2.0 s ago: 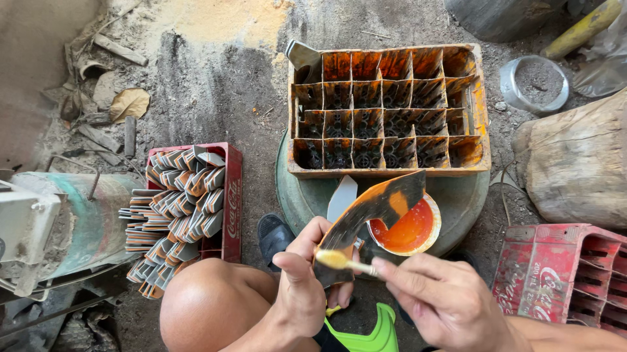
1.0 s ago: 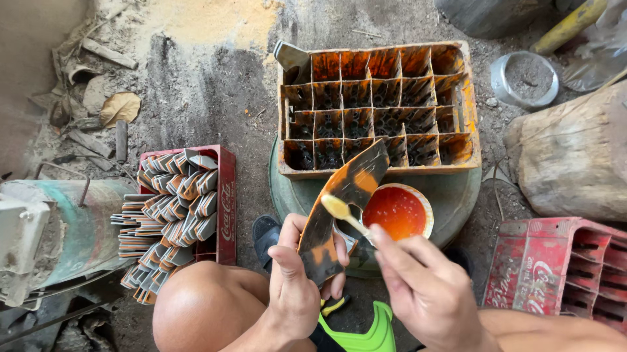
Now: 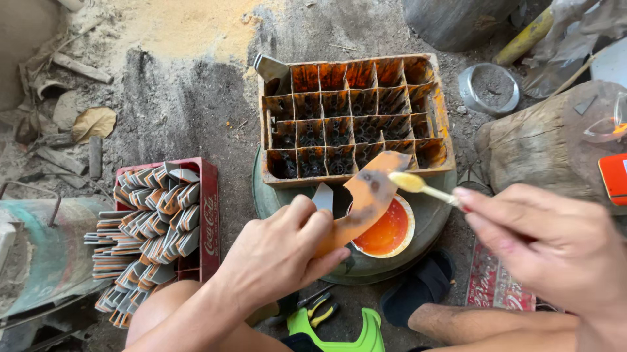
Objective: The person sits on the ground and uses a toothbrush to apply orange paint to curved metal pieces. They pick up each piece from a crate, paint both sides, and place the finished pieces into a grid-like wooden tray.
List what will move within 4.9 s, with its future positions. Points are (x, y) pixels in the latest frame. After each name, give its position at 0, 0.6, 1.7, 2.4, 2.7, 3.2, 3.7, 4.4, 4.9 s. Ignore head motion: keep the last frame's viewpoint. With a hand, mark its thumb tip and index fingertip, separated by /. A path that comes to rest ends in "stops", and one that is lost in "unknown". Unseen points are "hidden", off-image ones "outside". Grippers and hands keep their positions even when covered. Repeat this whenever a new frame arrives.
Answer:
toothbrush with red and white handle: (447, 198) (446, 172) (415, 197) (415, 197) (389, 226) (371, 238) (372, 240) (444, 174) (363, 271)
black and orange curved piece: (366, 208) (369, 205) (365, 205) (356, 202) (352, 188) (352, 187) (355, 186) (362, 213) (363, 254)
left hand: (347, 250)/(323, 223) (342, 254)/(325, 226) (345, 250)/(326, 226) (347, 255)/(316, 217) (314, 230)/(306, 177) (319, 226)/(308, 170) (313, 223)/(309, 169) (312, 245)/(324, 192) (348, 277)/(347, 202)
right hand: (475, 216)/(468, 186) (477, 201)/(468, 172) (430, 220)/(429, 192) (437, 226)/(429, 197) (410, 252)/(395, 223) (400, 267)/(387, 246) (396, 273)/(382, 244) (460, 201)/(460, 172) (374, 288)/(364, 253)

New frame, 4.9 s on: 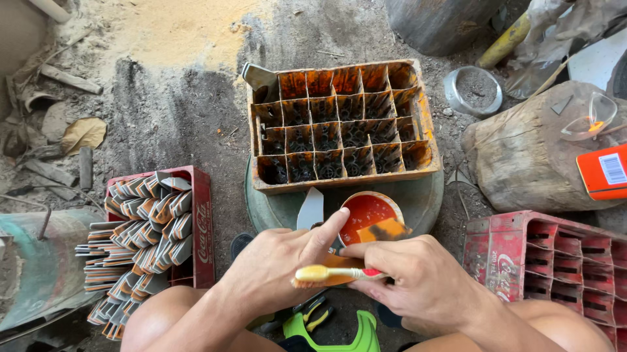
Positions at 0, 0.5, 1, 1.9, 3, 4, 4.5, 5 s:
toothbrush with red and white handle: (351, 273) (413, 222) (379, 230) (363, 269) (391, 259) (396, 267) (417, 216) (399, 240)
black and orange curved piece: (351, 256) (359, 230) (296, 223) (297, 228) (352, 264) (357, 272) (358, 275) (352, 273)
left hand: (337, 279)/(334, 205) (383, 290)/(378, 244) (314, 259)/(318, 229) (318, 262)/(319, 233) (343, 298)/(370, 273) (349, 321)/(376, 293) (348, 333)/(378, 306) (343, 328)/(371, 298)
right hand: (361, 289)/(352, 255) (368, 280)/(398, 272) (388, 246)/(382, 225) (368, 278)/(365, 262) (415, 276)/(408, 255) (413, 269)/(400, 246) (436, 245)/(427, 217) (421, 258)/(413, 235)

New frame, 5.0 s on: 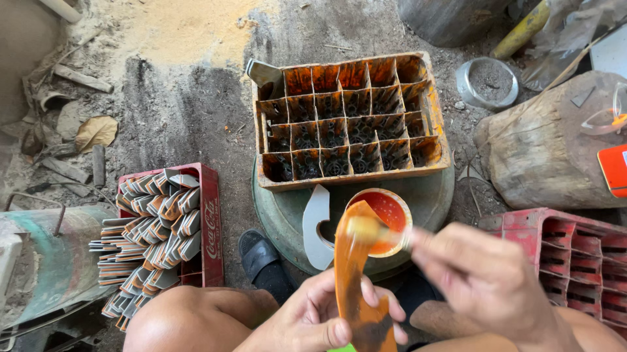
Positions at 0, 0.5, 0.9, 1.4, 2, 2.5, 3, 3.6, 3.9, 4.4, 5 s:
toothbrush with red and white handle: (402, 239) (446, 201) (416, 212) (408, 230) (432, 191) (413, 210) (433, 196) (440, 199) (411, 212) (437, 197) (461, 215)
black and orange curved piece: (352, 274) (343, 240) (349, 219) (347, 217) (355, 222) (352, 221) (350, 221) (343, 212) (344, 213) (347, 226) (399, 276)
left hand: (342, 331)/(372, 299) (356, 325)/(358, 276) (317, 241)/(332, 207) (312, 244)/(328, 205) (312, 250)/(333, 213) (319, 249)/(332, 211) (316, 247)/(330, 210) (313, 245)/(321, 207) (311, 246)/(321, 208) (313, 251)/(327, 216) (362, 310)/(378, 263)
right hand: (424, 257)/(415, 234) (453, 220)/(455, 193) (437, 239)/(427, 214) (432, 238)/(425, 214) (444, 212)/(442, 187) (432, 232)/(426, 207) (440, 216)/(436, 192) (438, 227)/(435, 203) (429, 231)/(426, 208) (437, 211)/(437, 186) (451, 276)/(418, 216)

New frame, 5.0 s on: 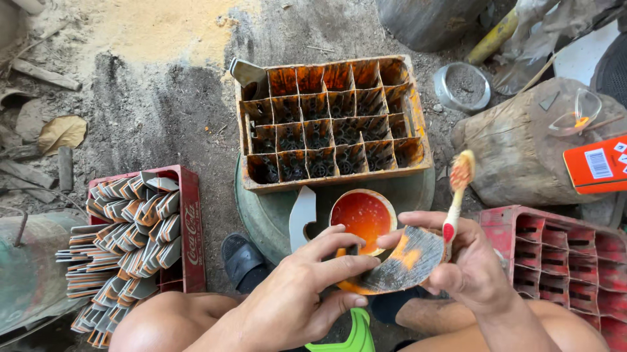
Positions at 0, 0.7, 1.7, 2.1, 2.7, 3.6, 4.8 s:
toothbrush with red and white handle: (454, 212) (486, 164) (502, 179) (500, 179) (502, 172) (467, 190) (391, 199)
black and orange curved piece: (394, 274) (260, 145) (252, 84) (255, 91) stops
stack of gray curved metal pieces: (300, 220) (300, 220) (300, 220) (300, 220) (300, 220) (309, 223) (341, 240)
left hand: (359, 308)/(375, 261) (233, 170)/(224, 132) (247, 63)/(209, 64) (249, 78)/(209, 58) (240, 86)/(200, 102) (311, 226)/(290, 223) (357, 271)/(337, 253)
right hand: (446, 272)/(411, 214) (491, 177)/(455, 159) (509, 205)/(477, 177) (505, 203)/(476, 178) (504, 196)/(475, 170) (457, 218)/(438, 195) (358, 233)/(364, 222)

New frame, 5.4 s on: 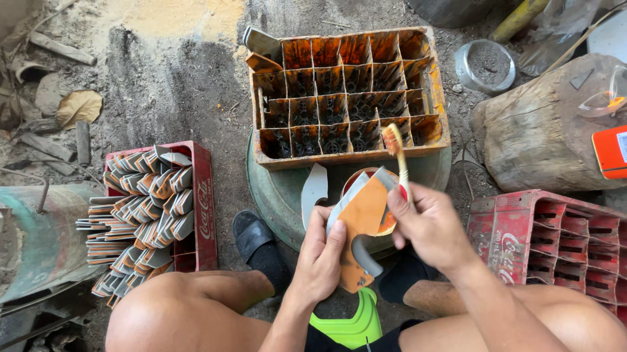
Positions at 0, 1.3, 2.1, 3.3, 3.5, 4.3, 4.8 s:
toothbrush with red and white handle: (403, 173) (378, 182) (446, 163) (390, 216) (383, 228) (415, 222) (395, 214)
stack of gray curved metal pieces: (343, 210) (354, 203) (393, 217) (278, 181) (287, 182) (288, 176) (310, 180)
light orange curved piece: (361, 217) (383, 120) stops
left hand: (337, 221)/(347, 212) (340, 231)/(345, 224) (380, 243)/(367, 237) (265, 223)/(283, 238) (270, 224)/(288, 238) (274, 218)/(291, 235) (300, 210)/(320, 230)
right hand: (397, 188)/(392, 206) (366, 208)/(365, 169) (414, 186)/(408, 162) (403, 233)/(395, 217) (393, 242)/(388, 225) (443, 239)/(417, 232) (407, 242)/(407, 211)

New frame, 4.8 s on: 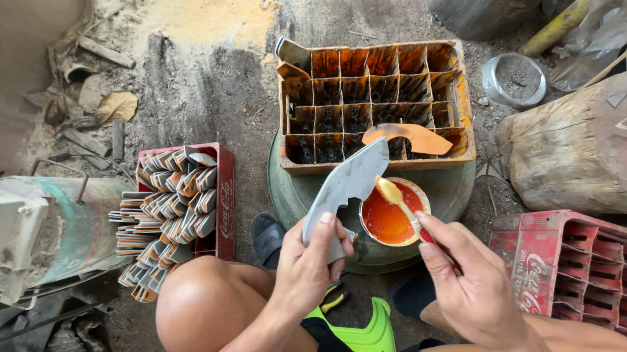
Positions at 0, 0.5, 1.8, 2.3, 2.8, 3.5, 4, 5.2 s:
toothbrush with red and white handle: (416, 224) (430, 177) (451, 175) (398, 218) (370, 225) (394, 205) (372, 228) (508, 172)
stack of gray curved metal pieces: (339, 186) (346, 186) (344, 190) (340, 186) (340, 192) (342, 201) (342, 193) (367, 181)
left hand: (324, 215)/(342, 236) (332, 225)/(351, 242) (328, 231)/(347, 245) (321, 226)/(345, 241) (276, 232)/(346, 239) (274, 232)/(349, 241) (277, 225)/(345, 241) (341, 243)/(325, 209)
right hand: (427, 253)/(428, 221) (429, 204)/(433, 174) (455, 191)/(457, 163) (423, 242)/(406, 214) (394, 247)/(378, 219) (406, 236)/(390, 207) (397, 243)/(383, 213) (511, 190)/(509, 154)

